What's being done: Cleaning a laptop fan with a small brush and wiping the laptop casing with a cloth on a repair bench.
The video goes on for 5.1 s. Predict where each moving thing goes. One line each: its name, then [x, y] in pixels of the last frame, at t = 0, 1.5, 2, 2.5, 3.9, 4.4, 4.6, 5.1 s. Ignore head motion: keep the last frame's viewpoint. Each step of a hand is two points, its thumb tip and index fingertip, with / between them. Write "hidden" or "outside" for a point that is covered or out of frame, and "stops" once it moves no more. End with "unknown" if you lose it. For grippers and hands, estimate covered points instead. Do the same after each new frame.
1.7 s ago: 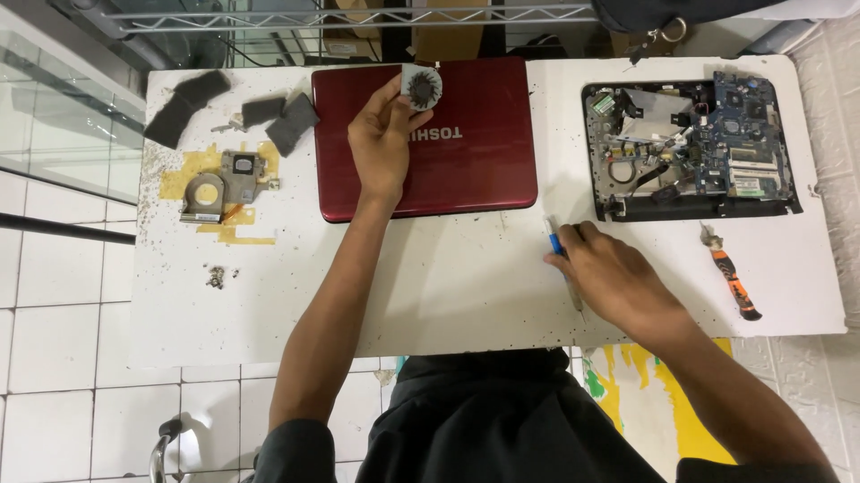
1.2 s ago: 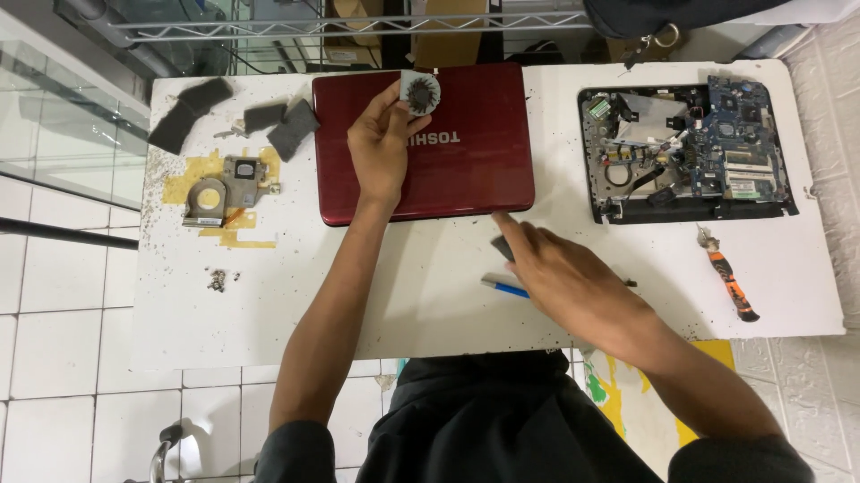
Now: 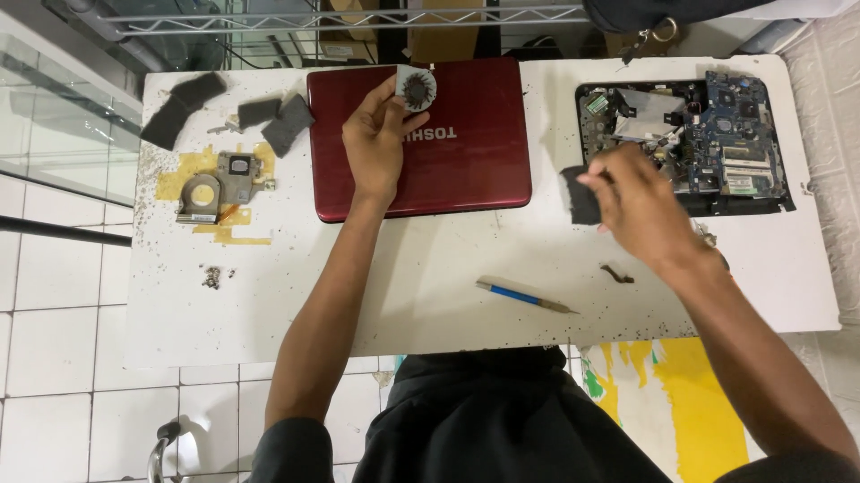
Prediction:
small laptop cooling fan: [417, 89] [414, 90] [419, 92] [453, 107] [466, 113] [469, 111] [462, 107] [460, 104]
black foam wiping pad: [583, 195] [549, 42] [567, 91] [491, 99] [512, 97] [531, 82] [499, 98] [524, 81]
left hand: [398, 100]/[400, 77] [398, 99]/[402, 75] [399, 102]/[406, 78] [433, 117]/[443, 90] [450, 123]/[458, 94] [448, 122]/[456, 93] [449, 123]/[454, 92] [438, 119]/[443, 89]
right hand: [588, 188]/[592, 178] [549, 57]/[548, 45] [567, 84]/[586, 105] [500, 86]/[484, 66] [508, 114]/[490, 107] [522, 103]/[508, 93] [488, 127]/[471, 116] [513, 105]/[503, 96]

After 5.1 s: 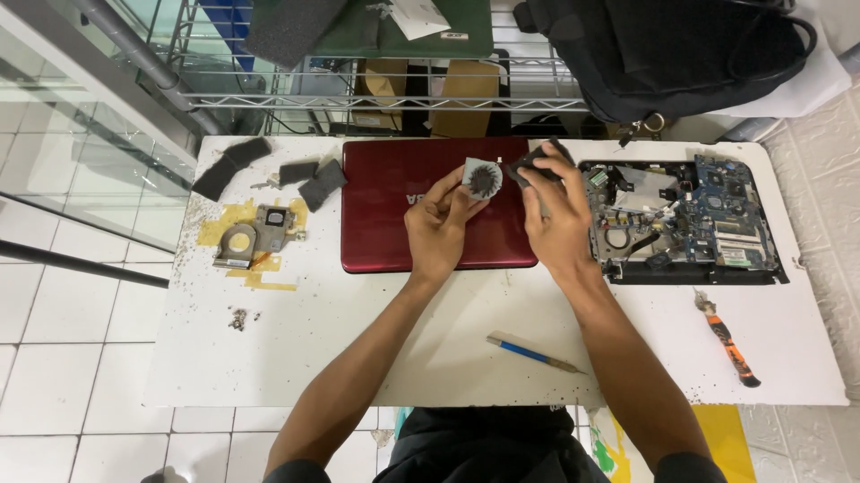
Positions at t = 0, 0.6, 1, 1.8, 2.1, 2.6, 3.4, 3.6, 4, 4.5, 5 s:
small laptop cooling fan: [482, 178] [483, 179] [475, 175] [441, 165] [441, 166] [436, 161] [445, 161] [442, 159] [392, 140] [381, 139] [395, 152]
black foam wiping pad: [537, 162] [513, 181] [525, 177] [523, 158] [525, 146] [517, 241] [560, 235] [552, 183] [534, 154] [462, 124] [530, 144]
left hand: [463, 189]/[469, 165] [466, 190]/[471, 164] [457, 185]/[463, 160] [421, 173]/[432, 149] [421, 169]/[432, 147] [415, 166]/[425, 144] [425, 165]/[436, 143] [421, 167]/[432, 142] [375, 153]/[378, 126] [364, 151]/[361, 125] [379, 159]/[380, 136]
right hand: [528, 181]/[519, 173] [522, 186]/[507, 174] [536, 176]/[530, 174] [546, 152]/[549, 158] [544, 141]/[545, 145] [504, 237]/[499, 232] [554, 236]/[549, 226] [547, 182]/[548, 179] [538, 159]/[539, 152] [466, 124]/[456, 116] [542, 149]/[521, 147]

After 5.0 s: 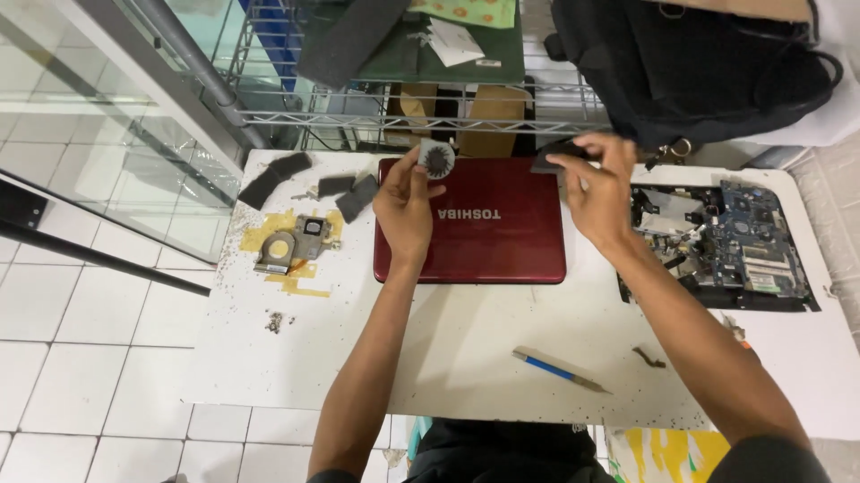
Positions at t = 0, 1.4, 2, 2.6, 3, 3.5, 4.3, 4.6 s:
small laptop cooling fan: [435, 160] [479, 220] stops
black foam wiping pad: [562, 156] [481, 154] [463, 146] [476, 167] [467, 149] stops
left hand: [418, 166]/[420, 144] [459, 172]/[463, 151] [448, 163]/[451, 145] [451, 169]/[460, 151] [468, 167]/[454, 150] stops
right hand: [572, 161]/[553, 158] [498, 158]/[520, 136] [490, 155]/[514, 138] [485, 160]/[508, 136] [481, 161]/[500, 154] [477, 162]/[509, 115] [481, 171]/[492, 144] [477, 172]/[488, 142]

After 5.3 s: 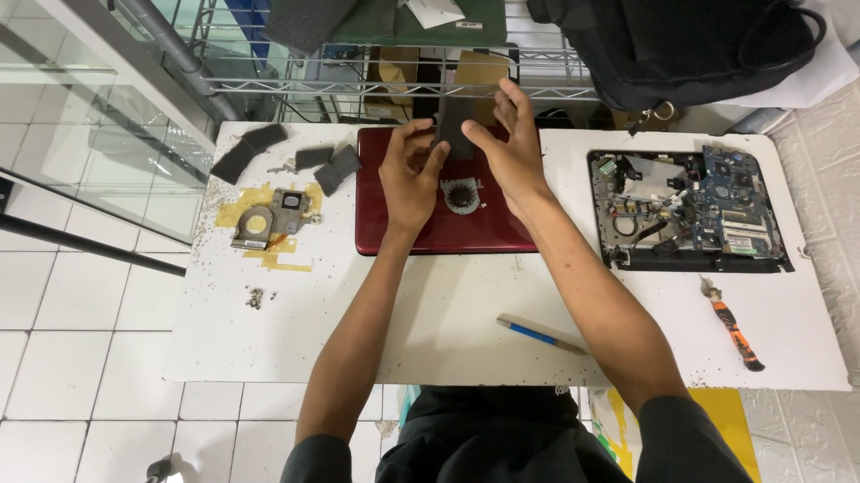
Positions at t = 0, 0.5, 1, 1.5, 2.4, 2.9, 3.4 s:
small laptop cooling fan: [461, 196] [461, 196] [459, 183] [388, 121] [366, 118] [348, 117] [358, 114]
black foam wiping pad: [456, 123] [547, 121] [556, 168] [503, 115] [441, 118] [392, 173] [421, 211]
left hand: [446, 144]/[431, 123] [467, 217]/[452, 172] [461, 199]/[447, 172] [394, 125]/[375, 115] [372, 122]/[352, 114] [353, 116]/[331, 116] [363, 115]/[343, 119]
right hand: [467, 126]/[500, 82] [538, 115]/[548, 103] [552, 166]/[553, 158] [501, 112]/[502, 109] [454, 120]/[441, 111] [402, 180]/[394, 173] [434, 216]/[416, 206]

